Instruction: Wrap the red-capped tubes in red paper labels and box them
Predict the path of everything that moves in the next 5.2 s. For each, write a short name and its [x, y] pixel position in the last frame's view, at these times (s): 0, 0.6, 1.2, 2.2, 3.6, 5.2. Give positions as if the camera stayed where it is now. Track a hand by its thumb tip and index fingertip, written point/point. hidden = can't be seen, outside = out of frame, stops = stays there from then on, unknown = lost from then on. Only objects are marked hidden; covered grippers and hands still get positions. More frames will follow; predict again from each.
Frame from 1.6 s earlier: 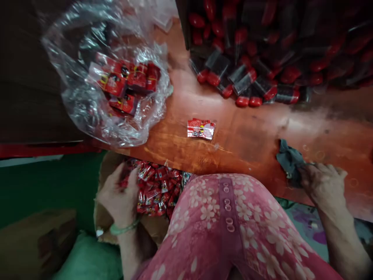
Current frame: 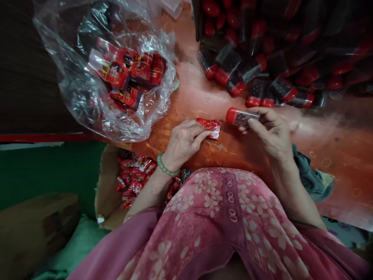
red-capped clear tube: [242, 118] [245, 131] [232, 144] [223, 146] [209, 134] [122, 183]
red paper label: [210, 128] [208, 137] [212, 145] [203, 149] [185, 125] [123, 185]
left hand: [212, 134]/[207, 135] [213, 141]/[206, 139] [218, 148]/[215, 146] [215, 162]/[214, 134] [199, 124]/[204, 120] [135, 182]/[130, 184]
right hand: [249, 119]/[250, 111] [247, 137]/[249, 125] [237, 151]/[227, 147] [227, 149]/[224, 141] [213, 141]/[218, 134] [212, 139]/[208, 129]

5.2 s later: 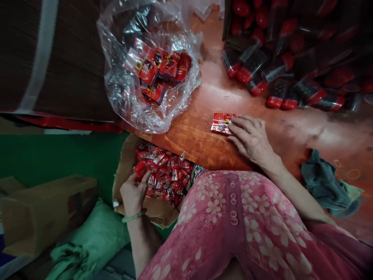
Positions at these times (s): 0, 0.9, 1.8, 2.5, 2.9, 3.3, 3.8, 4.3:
red-capped clear tube: [276, 95] [276, 95] [275, 118] [251, 138] [245, 142] [244, 144] [245, 145] [242, 143]
red paper label: [223, 124] [223, 124] [230, 131] [229, 141] [231, 142] [229, 144] [227, 144] [226, 132]
left hand: [151, 172]/[145, 173] [224, 128]/[228, 128] [233, 136]/[228, 134] [233, 144]/[228, 141] [237, 145]/[231, 142] [237, 147]/[235, 144] [239, 149]/[238, 139] [239, 141]/[236, 146]
right hand: [228, 137]/[225, 127] [250, 119]/[246, 116] [271, 123]/[271, 99] [250, 146]/[241, 133] [248, 148]/[238, 139] [244, 148]/[234, 143] [242, 145]/[236, 145] [244, 141]/[239, 138]

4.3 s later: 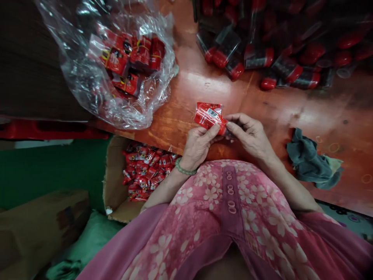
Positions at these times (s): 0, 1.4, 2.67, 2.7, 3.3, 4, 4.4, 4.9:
red-capped clear tube: [225, 128] [220, 113] hidden hidden hidden hidden hidden hidden
red paper label: [209, 120] [207, 105] hidden hidden hidden hidden hidden hidden
red-capped clear tube: [259, 58] [259, 58] [259, 58] [259, 58] [259, 58] [269, 47] [263, 90] [245, 108]
red paper label: [210, 107] [210, 107] [210, 107] [210, 107] [210, 107] [210, 109] [211, 109] [214, 115]
left hand: [221, 125]/[221, 132] [217, 106]/[220, 106] [139, 170]/[126, 169] [139, 167]/[126, 163] [203, 122]/[214, 115] [211, 115]/[210, 118] [210, 110]/[209, 115] [216, 118]/[214, 119]
right hand: [225, 125]/[223, 123] [224, 123]/[225, 109] [214, 124]/[210, 117] [214, 124]/[210, 118] [216, 119]/[213, 118] [253, 65]/[262, 40] [266, 86]/[266, 86] [245, 113]/[244, 105]

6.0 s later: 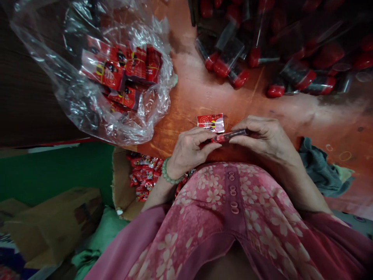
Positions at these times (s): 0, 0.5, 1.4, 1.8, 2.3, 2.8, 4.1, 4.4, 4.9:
red-capped clear tube: [231, 136] [228, 137] [232, 149] [226, 149] [227, 146] [220, 151] hidden hidden hidden
red paper label: [216, 139] [213, 142] [224, 156] [223, 151] [225, 148] [219, 151] hidden hidden hidden
red-capped clear tube: [228, 59] [228, 59] [228, 59] [228, 59] [228, 59] [228, 59] [225, 54] [229, 53] [250, 120]
left hand: [223, 146]/[221, 139] [226, 145]/[227, 140] [242, 157]/[238, 156] [239, 148]/[237, 150] [229, 151]/[233, 149] [221, 156]/[224, 153] [211, 131]/[214, 124] [211, 126]/[212, 128] [219, 132]/[215, 132]
right hand: [229, 140]/[228, 136] [227, 142]/[223, 135] [234, 148]/[226, 139] [232, 144]/[228, 144] [230, 141]/[226, 139] [222, 149]/[219, 143] [233, 76]/[217, 74] [224, 59]/[222, 57] [246, 132]/[238, 118]

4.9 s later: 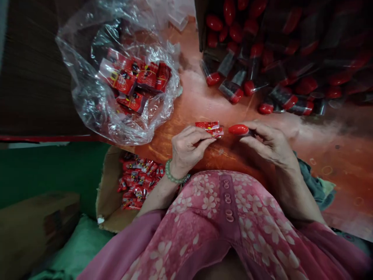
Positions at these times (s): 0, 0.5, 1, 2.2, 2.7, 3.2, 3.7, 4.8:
red-capped clear tube: [244, 131] [234, 149] [230, 149] [239, 147] [234, 152] [239, 150] [232, 154] [226, 146]
red paper label: [214, 133] [217, 148] [215, 148] [217, 149] [219, 152] [217, 153] [220, 155] [212, 141]
left hand: [216, 139]/[213, 139] [218, 151]/[219, 150] [220, 153]/[221, 149] [218, 153]/[218, 150] [218, 156]/[221, 152] [218, 156]/[220, 153] [219, 156]/[222, 155] [222, 151]/[222, 150]
right hand: [240, 140]/[233, 128] [233, 155]/[225, 146] [229, 154]/[219, 147] [234, 151]/[224, 148] [230, 156]/[221, 153] [235, 153]/[227, 152] [228, 158]/[224, 159] [227, 146]/[222, 143]

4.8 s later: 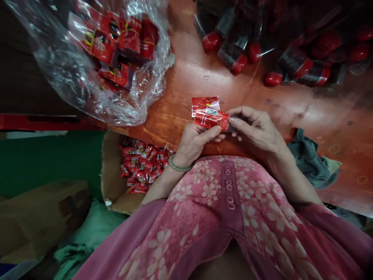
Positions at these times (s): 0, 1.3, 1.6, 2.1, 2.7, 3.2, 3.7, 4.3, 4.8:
red-capped clear tube: [226, 123] [221, 109] [217, 115] [226, 109] [222, 121] [211, 128] [117, 171] hidden hidden
red paper label: [210, 119] [206, 106] [200, 104] [211, 106] [213, 118] [207, 126] [117, 171] hidden hidden
left hand: [222, 127]/[222, 128] [219, 113]/[220, 114] [214, 110]/[216, 105] [232, 110]/[235, 102] [233, 121]/[236, 125] [222, 134]/[235, 133] [134, 167]/[122, 161] [207, 117]/[216, 108] [211, 112]/[214, 109]
right hand: [227, 120]/[222, 120] [228, 115]/[223, 105] [223, 121]/[221, 114] [230, 120]/[232, 113] [230, 129]/[234, 119] [217, 148]/[227, 136] [217, 116]/[212, 106] [217, 119]/[212, 116] [224, 61]/[220, 52]

